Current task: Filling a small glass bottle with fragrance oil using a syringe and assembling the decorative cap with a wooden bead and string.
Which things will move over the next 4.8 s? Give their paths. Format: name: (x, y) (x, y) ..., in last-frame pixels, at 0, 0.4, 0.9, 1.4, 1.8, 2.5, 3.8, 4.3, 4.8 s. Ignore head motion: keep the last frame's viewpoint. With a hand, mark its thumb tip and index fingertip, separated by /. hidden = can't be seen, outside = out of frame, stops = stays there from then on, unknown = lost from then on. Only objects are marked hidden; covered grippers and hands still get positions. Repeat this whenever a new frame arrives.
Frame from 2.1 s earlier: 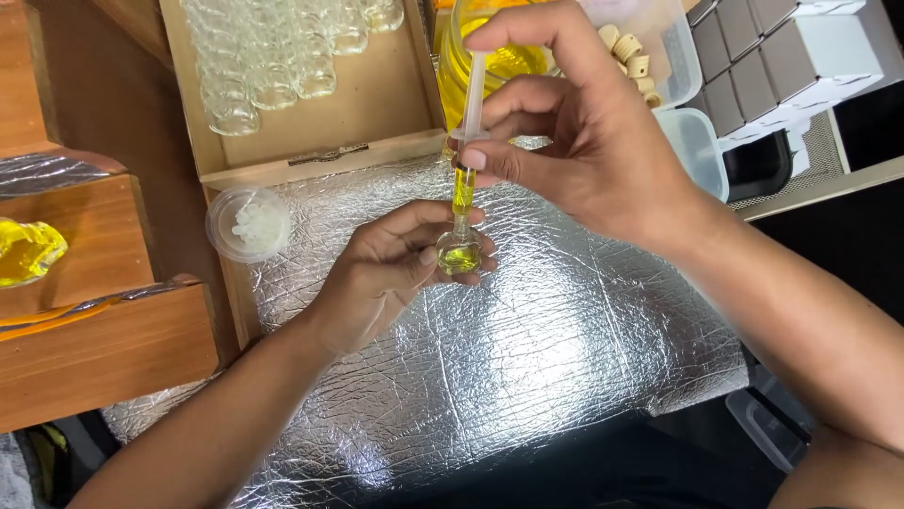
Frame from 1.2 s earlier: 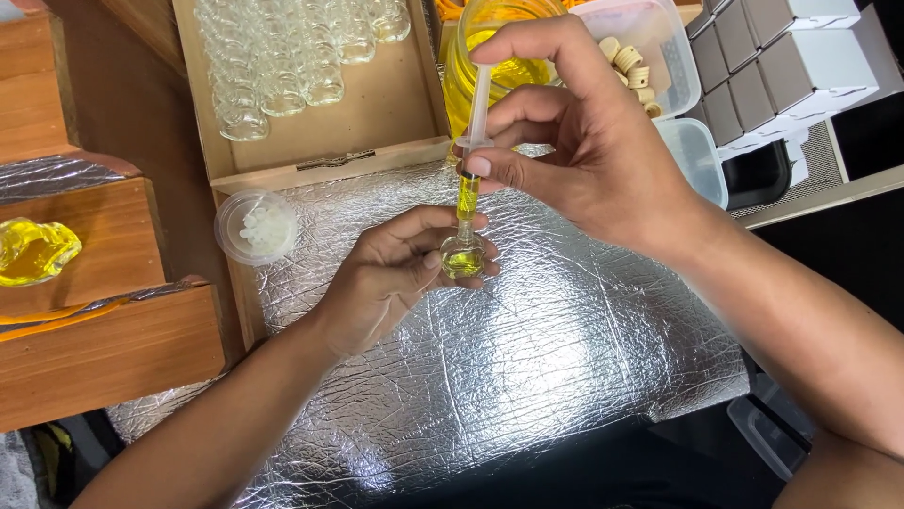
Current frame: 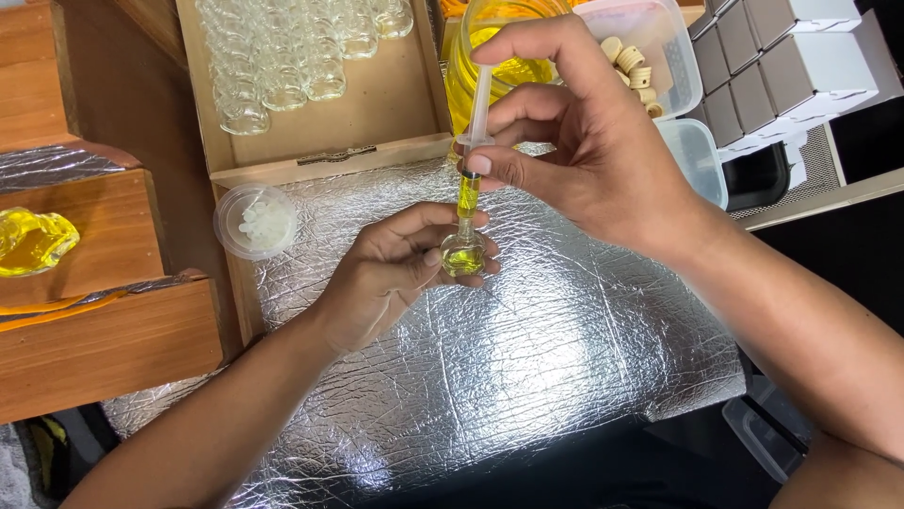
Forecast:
right hand: (472, 170)/(487, 68) (473, 170)/(488, 68) (472, 171)/(486, 71) (471, 168)/(484, 70) (471, 165)/(482, 72) (471, 166)/(482, 75) (469, 167)/(481, 80) (470, 168)/(479, 84) (466, 168)/(474, 85)

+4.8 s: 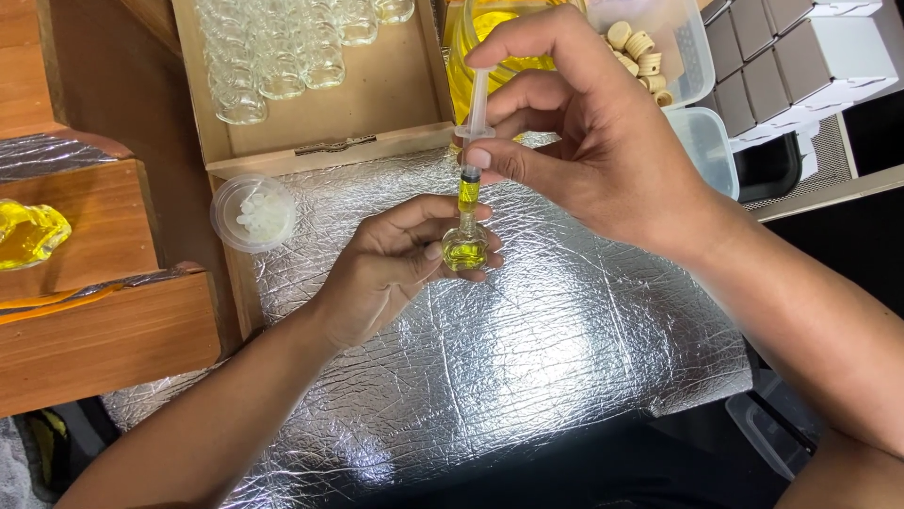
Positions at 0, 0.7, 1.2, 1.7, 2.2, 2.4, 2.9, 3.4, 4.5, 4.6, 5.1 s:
right hand: (469, 158)/(478, 70) (469, 164)/(476, 74) (470, 163)/(476, 78) (471, 162)/(478, 81) (472, 160)/(477, 87) (471, 163)/(477, 88) (473, 163)/(479, 90) (472, 163)/(480, 94) (471, 165)/(480, 101) stops

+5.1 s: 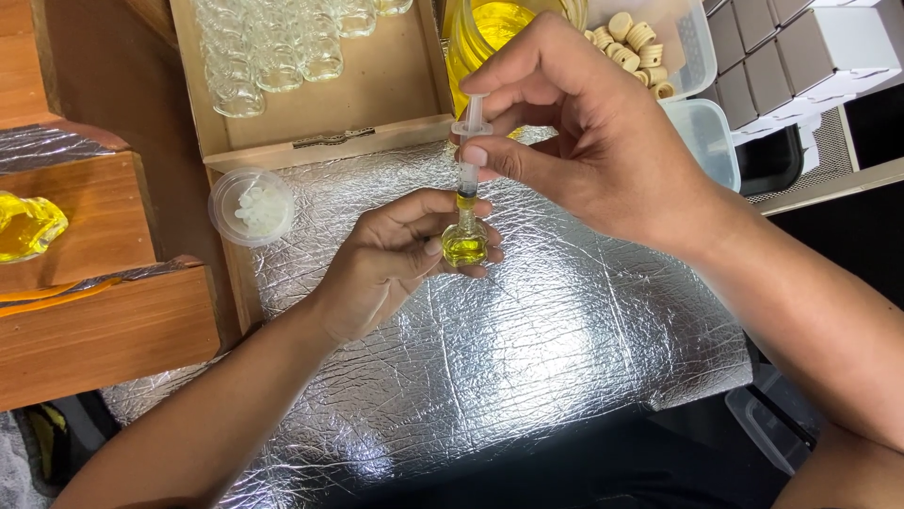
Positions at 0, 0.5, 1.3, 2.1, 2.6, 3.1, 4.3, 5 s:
clear plastic syringe: (470, 151) (471, 152) (470, 154) (469, 155) (467, 157) (467, 157) outside outside
right hand: (472, 157)/(477, 98) (470, 157)/(480, 101) (474, 156)/(479, 104) (472, 157)/(480, 113) (468, 155)/(477, 117) (470, 156)/(479, 122) outside outside

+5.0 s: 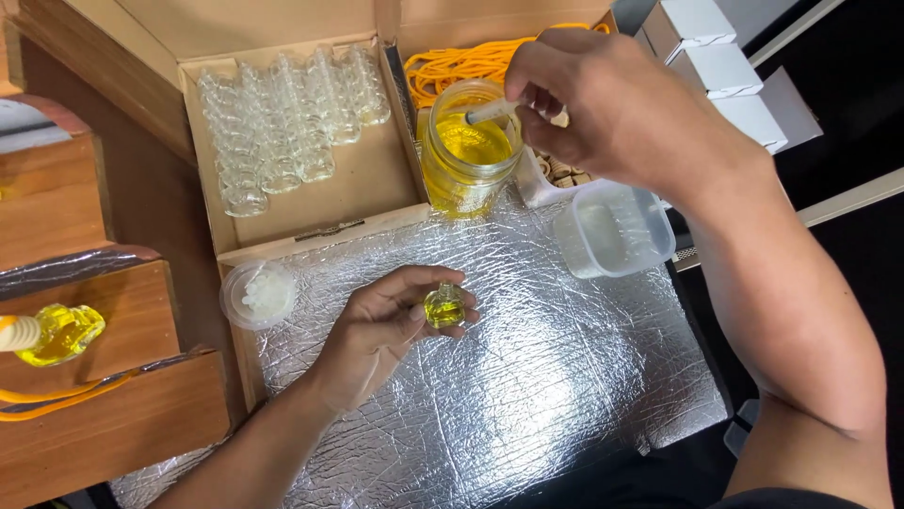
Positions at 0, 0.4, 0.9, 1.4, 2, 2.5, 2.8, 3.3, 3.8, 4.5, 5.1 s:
clear plastic syringe: (494, 109) (481, 104) (485, 108) (489, 110) (484, 109) (483, 108) (485, 108) (484, 107) (484, 106) (482, 99) (518, 141)
right hand: (536, 113)/(522, 102) (503, 115)/(510, 111) (500, 118)/(500, 118) (493, 108)/(505, 114) (490, 105)/(504, 100) (498, 106)/(499, 93) (500, 103)/(502, 90) (495, 101)/(498, 88) (492, 97)/(499, 87) (517, 86)/(487, 80) (546, 158)/(534, 130)

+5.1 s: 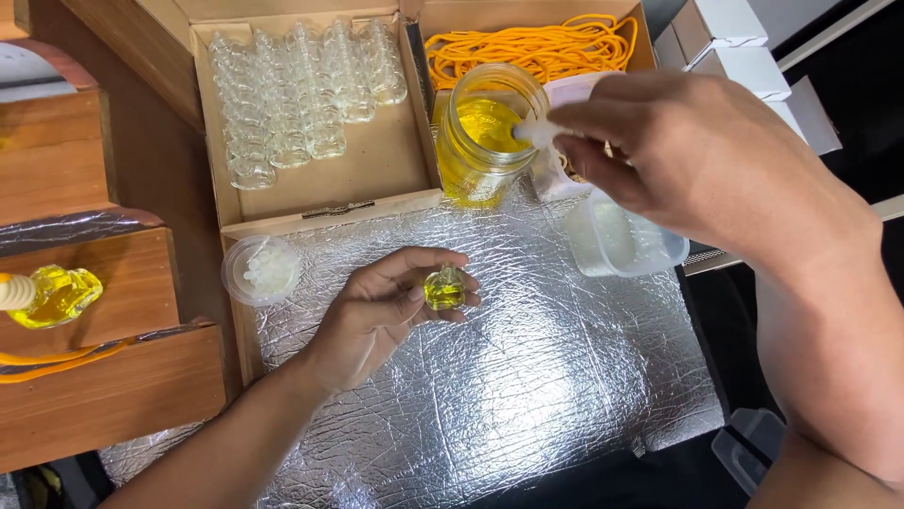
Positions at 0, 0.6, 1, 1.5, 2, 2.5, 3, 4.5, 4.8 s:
clear plastic syringe: (541, 131) (527, 142) (540, 137) (543, 136) (551, 111) (488, 185) (465, 205) (453, 202) (451, 203)
right hand: (569, 151)/(559, 120) (560, 159)/(540, 117) (565, 168)/(560, 134) (572, 166)/(566, 130) (584, 106)/(602, 74) (504, 156)/(512, 125) (484, 183)/(483, 151) (453, 221)/(464, 149) (451, 222)/(463, 150)

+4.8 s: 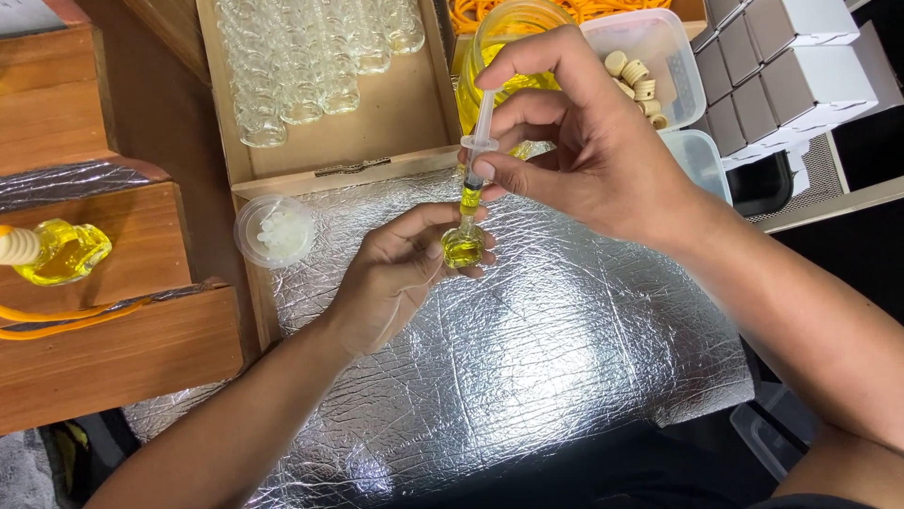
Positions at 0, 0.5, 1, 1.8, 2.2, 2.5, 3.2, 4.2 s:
right hand: (477, 176)/(492, 91) (478, 177)/(492, 96) (479, 174)/(491, 100) (477, 178)/(487, 106) (479, 178)/(487, 107) (477, 179)/(484, 110) stops

